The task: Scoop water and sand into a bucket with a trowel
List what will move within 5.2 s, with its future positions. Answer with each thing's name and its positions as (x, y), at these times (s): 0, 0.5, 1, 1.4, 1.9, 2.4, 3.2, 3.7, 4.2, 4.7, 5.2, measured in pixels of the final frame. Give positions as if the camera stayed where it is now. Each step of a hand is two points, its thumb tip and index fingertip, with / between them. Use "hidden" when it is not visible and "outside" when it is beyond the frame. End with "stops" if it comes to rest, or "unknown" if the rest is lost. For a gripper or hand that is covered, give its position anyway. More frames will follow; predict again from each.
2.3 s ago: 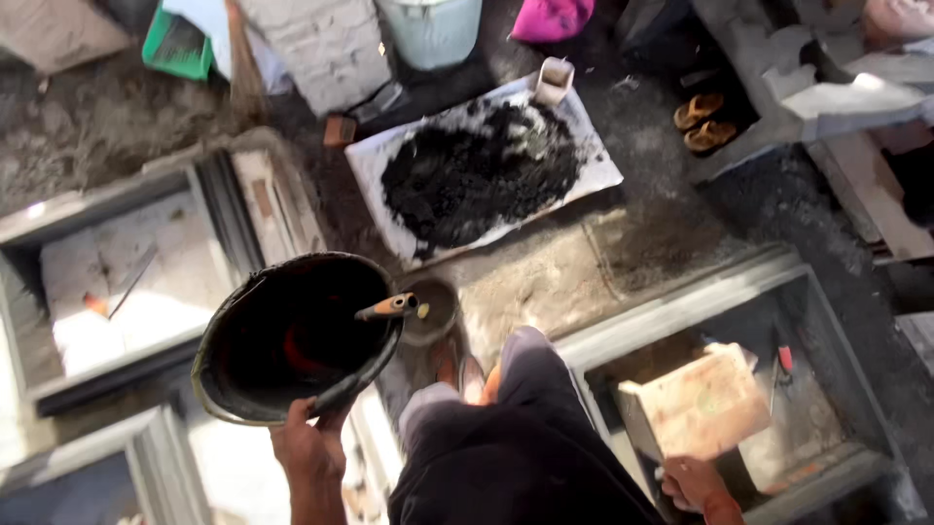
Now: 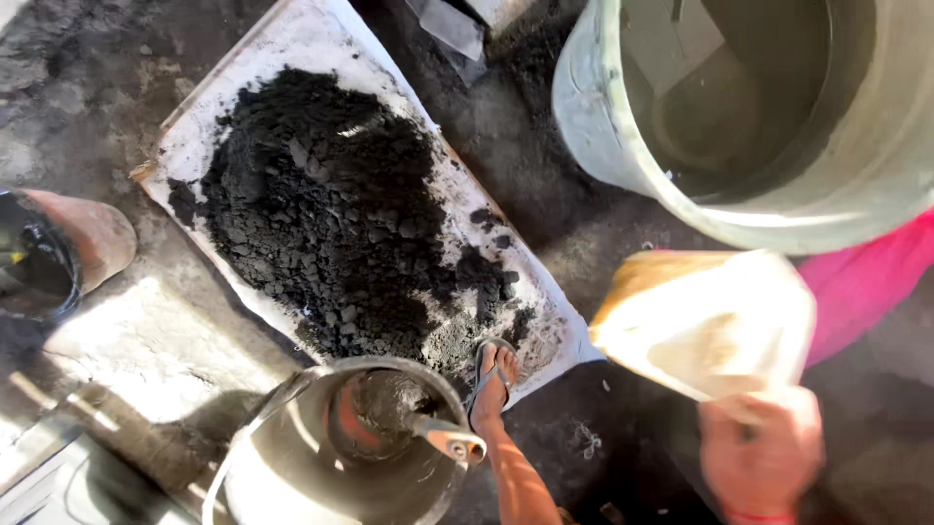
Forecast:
cement-stained mixing bucket: hidden (416, 402) (370, 375) (412, 235) (446, 255) (464, 275) (523, 310) (431, 436) outside (231, 395) (288, 344)
trowel with orange and black handle: hidden (451, 371) (428, 339) (475, 243) (510, 277) (540, 307) (592, 343) (485, 465) (354, 342) (260, 255) (379, 80)
square cream plastic water scoop: (708, 324) (717, 180) (728, 24) (826, 206) (567, 395) (605, 431) (841, 323) (635, 190) hidden hidden hidden

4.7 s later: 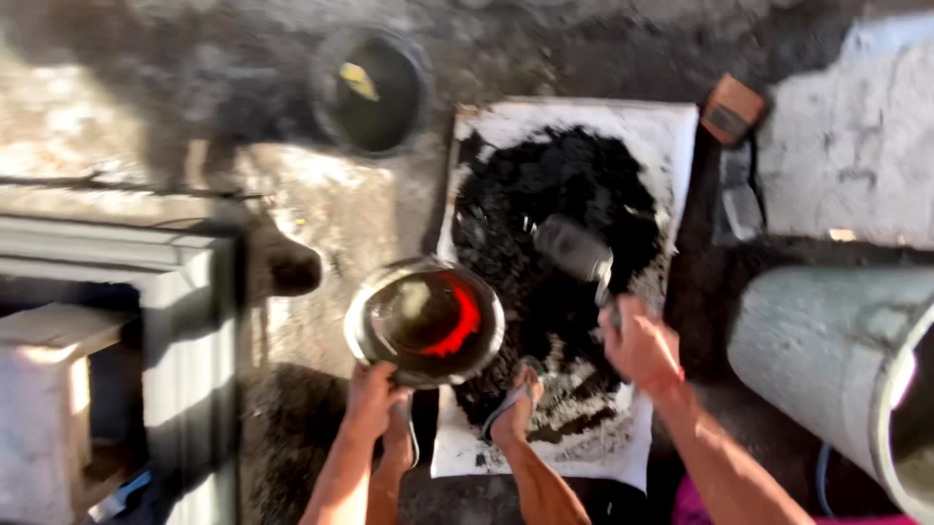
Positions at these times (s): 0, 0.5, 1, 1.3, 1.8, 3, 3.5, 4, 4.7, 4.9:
cement-stained mixing bucket: (425, 322) (434, 305) (432, 295) (451, 291) (464, 291) stops
trowel with orange and black handle: (591, 270) (664, 205) (605, 276) (594, 302) (595, 288) (620, 155) (599, 263) (598, 277) (499, 295) (505, 292)
left hand: (395, 364)/(389, 354) (395, 323)/(388, 319) (385, 255)/(384, 245) (400, 259)/(391, 249) (410, 265)/(401, 247) (416, 273)/(410, 254) (407, 268)/(405, 252) (415, 271)/(413, 252) stops
right hand: (605, 313)/(620, 316) (665, 239)/(678, 242) (612, 295)/(617, 294) (592, 317)/(603, 318) (610, 322)/(619, 326) (630, 194)/(643, 184) (610, 280)/(613, 274) (612, 298)/(621, 302) (518, 322)/(523, 322) (532, 324)/(531, 312)

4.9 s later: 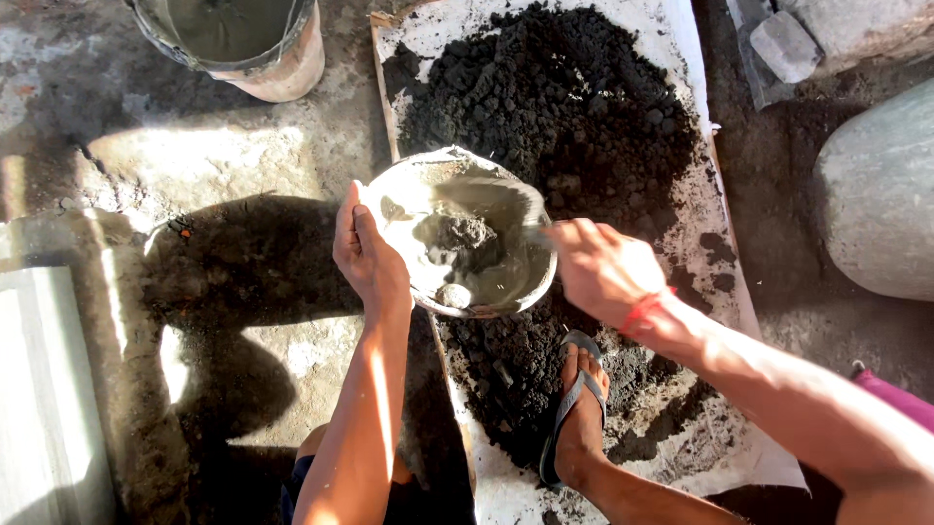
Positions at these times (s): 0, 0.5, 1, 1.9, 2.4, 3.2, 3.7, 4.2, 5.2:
cement-stained mixing bucket: (460, 233) (450, 242) (450, 248) (459, 240) (455, 246) (447, 253) (453, 245) (453, 243) (441, 255)
trowel with orange and black handle: (514, 222) (639, 286) (612, 288) (527, 242) (630, 72) (594, 197) (612, 172) (514, 235) (610, 268)
left hand: (358, 212)/(351, 185) (352, 225)/(345, 199) (349, 232)/(343, 206) (363, 225)/(358, 198) (349, 228)/(350, 202) (341, 236)/(337, 214) (349, 226)/(347, 201) (357, 228)/(355, 202) (336, 239)/(335, 214)
right hand: (572, 255)/(563, 241) (628, 315)/(632, 313) (614, 309)/(618, 318) (570, 278)/(581, 286) (667, 139)/(666, 126) (608, 219)/(621, 216) (642, 196)/(669, 203) (566, 270)/(565, 248) (617, 291)/(628, 296)

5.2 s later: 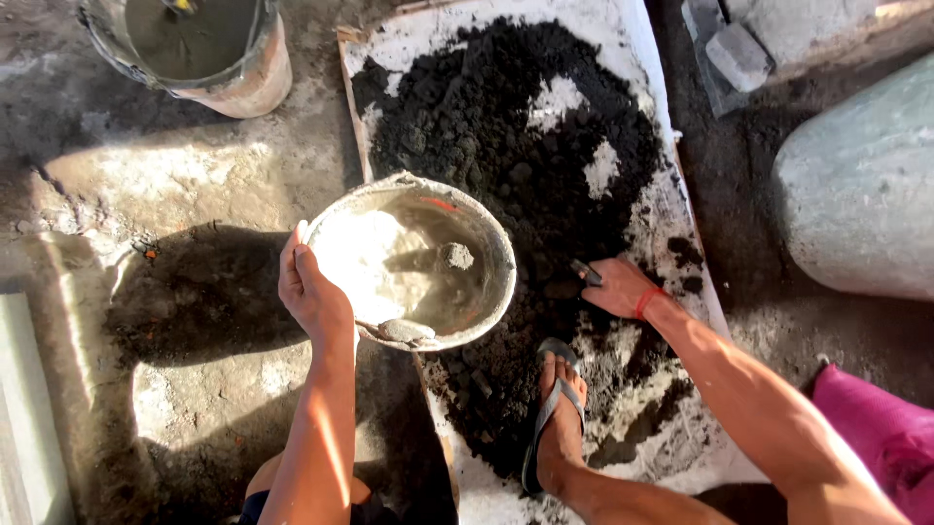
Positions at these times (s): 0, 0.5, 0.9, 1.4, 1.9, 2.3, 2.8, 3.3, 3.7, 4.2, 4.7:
cement-stained mixing bucket: (410, 262) (412, 260) (417, 260) (412, 262) (412, 279) (410, 281) (411, 273) (412, 263) (411, 265) stops
trowel with orange and black handle: (581, 270) (589, 230) (523, 240) (454, 234) (490, 30) (539, 159) (583, 209) (548, 206) (445, 264) (679, 242) (566, 301)
left hand: (301, 250)/(301, 225) (303, 249)/(302, 221) (311, 242)/(311, 217) (303, 254)/(302, 227) (298, 262)/(303, 243) (304, 269)/(305, 246) (299, 261)/(299, 238) (303, 251)/(302, 225) (304, 249)/(304, 223) (296, 259)/(297, 233) (303, 256)/(305, 232)
right hand: (588, 292)/(599, 296) (620, 263)/(633, 273) (566, 264)/(581, 271) (516, 263)/(522, 261) (534, 59)/(535, 44) (567, 176)/(572, 164) (618, 227)/(630, 224) (603, 231)/(621, 230) (493, 284)/(490, 276) (663, 297)/(676, 298) (571, 325)/(578, 329)

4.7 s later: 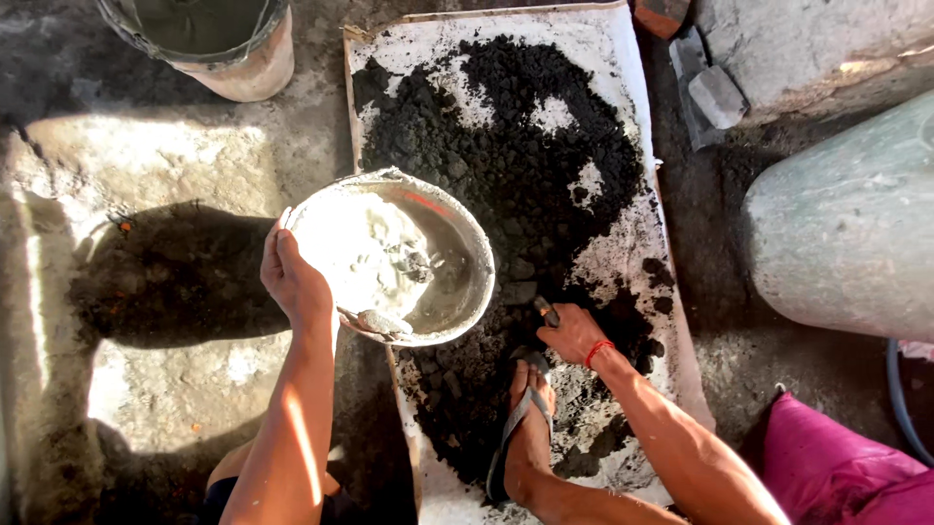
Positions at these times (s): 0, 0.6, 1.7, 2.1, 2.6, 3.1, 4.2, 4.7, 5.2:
cement-stained mixing bucket: (390, 260) (389, 257) (410, 264) (414, 262) (392, 266) (387, 268) (397, 257) (395, 266) (393, 274)
trowel with orange and black handle: (543, 308) (548, 307) (452, 250) (439, 263) (598, 142) (541, 282) (425, 259) (439, 49) (480, 156)
left hand: (288, 236)/(291, 213) (281, 238)/(284, 216) (293, 232)/(303, 206) (300, 235)/(299, 215) (283, 243)/(289, 222) (276, 247)/(281, 227) (289, 236)/(293, 212) (280, 244)/(288, 220) (278, 250)/(284, 230)
right hand: (546, 331)/(552, 336) (556, 329)/(567, 331) (506, 276)/(510, 261) (518, 293)/(497, 282) (612, 194)/(625, 189) (560, 296)/(564, 296) (487, 283)/(478, 271) (490, 100)/(498, 79) (516, 167)/(512, 160)

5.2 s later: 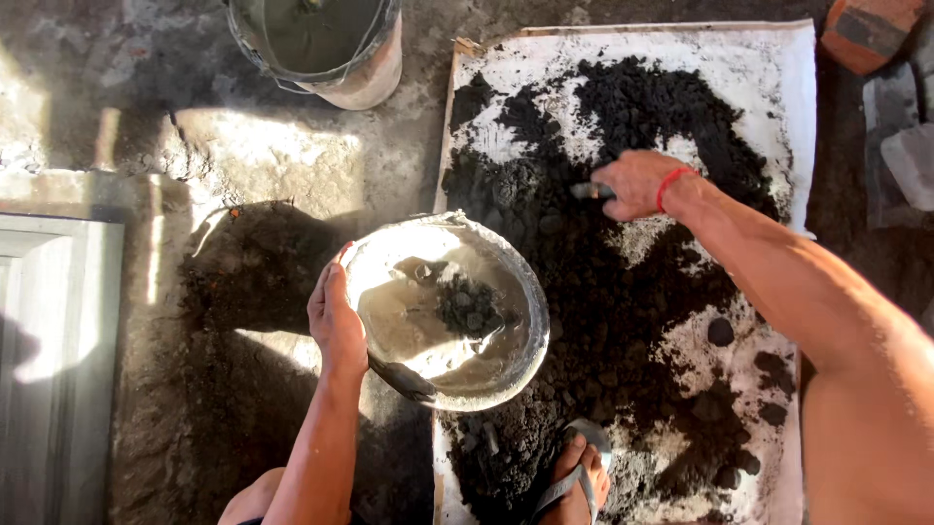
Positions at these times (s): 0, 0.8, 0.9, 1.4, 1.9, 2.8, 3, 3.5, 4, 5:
cement-stained mixing bucket: (444, 312) (441, 305) (437, 307) (436, 319) stops
trowel with orange and black handle: (572, 190) (653, 253) (650, 252) (496, 303) (467, 305) (441, 292) (433, 292) (427, 337) (499, 343) (435, 280)
left hand: (336, 271)/(347, 250) (334, 265)/(352, 242) (335, 268)/(352, 245) (339, 288)/(354, 263) (329, 300)/(342, 272) (327, 293)/(344, 270) (333, 295)/(349, 270) (332, 291)/(348, 268) (328, 288)/(340, 261) (331, 287)/(340, 261)
right hand: (611, 210)/(609, 199) (716, 293)/(726, 289) (713, 298)/(725, 291) (553, 345)/(560, 327) (515, 368)/(521, 327) (453, 251)/(453, 279) (460, 268)/(462, 308) (445, 357)/(455, 386) (652, 439)/(614, 457) (442, 246)/(438, 280)

